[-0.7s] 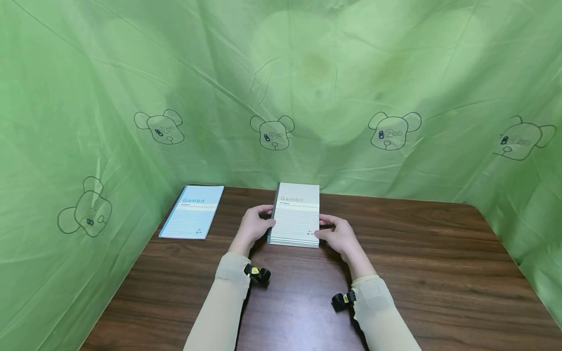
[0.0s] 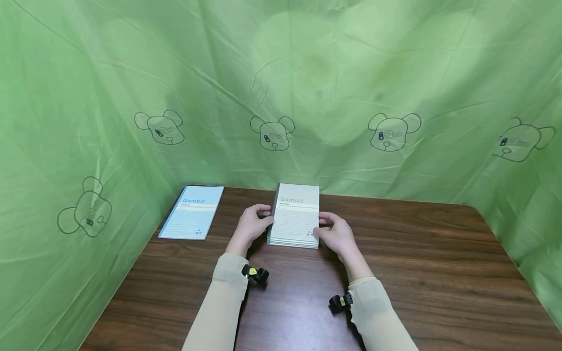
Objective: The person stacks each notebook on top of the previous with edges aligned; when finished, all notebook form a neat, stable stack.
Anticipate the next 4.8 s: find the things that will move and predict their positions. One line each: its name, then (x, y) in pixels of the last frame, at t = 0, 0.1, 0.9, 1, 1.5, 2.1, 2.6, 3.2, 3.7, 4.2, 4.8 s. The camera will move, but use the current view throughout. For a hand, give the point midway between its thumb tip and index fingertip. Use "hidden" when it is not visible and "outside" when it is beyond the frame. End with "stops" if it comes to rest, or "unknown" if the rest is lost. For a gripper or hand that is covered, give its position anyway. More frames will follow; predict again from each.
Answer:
light blue Gambit notebook: (193, 212) (193, 212) (193, 212) (193, 212) (194, 212) (199, 212) (216, 213) (220, 217) (220, 217) (221, 216) (235, 206)
left hand: (270, 213) (268, 211) (212, 206) (201, 207) (171, 214) (178, 221) (197, 224) (195, 225) (195, 229) (195, 227) (207, 218)
right hand: (315, 223) (314, 220) (262, 216) (256, 216) (236, 218) (232, 224) (235, 226) (236, 228) (237, 230) (239, 224) (254, 218)

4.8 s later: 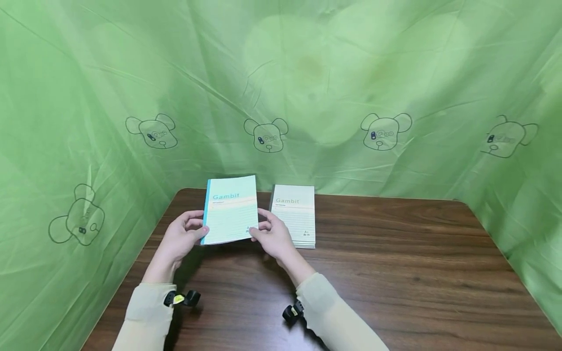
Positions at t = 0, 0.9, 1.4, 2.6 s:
light blue Gambit notebook: (231, 209) (275, 195) (288, 199) (292, 209)
left hand: (203, 221) (247, 202) (260, 206) (267, 215)
right hand: (250, 220) (294, 209) (306, 215) (310, 223)

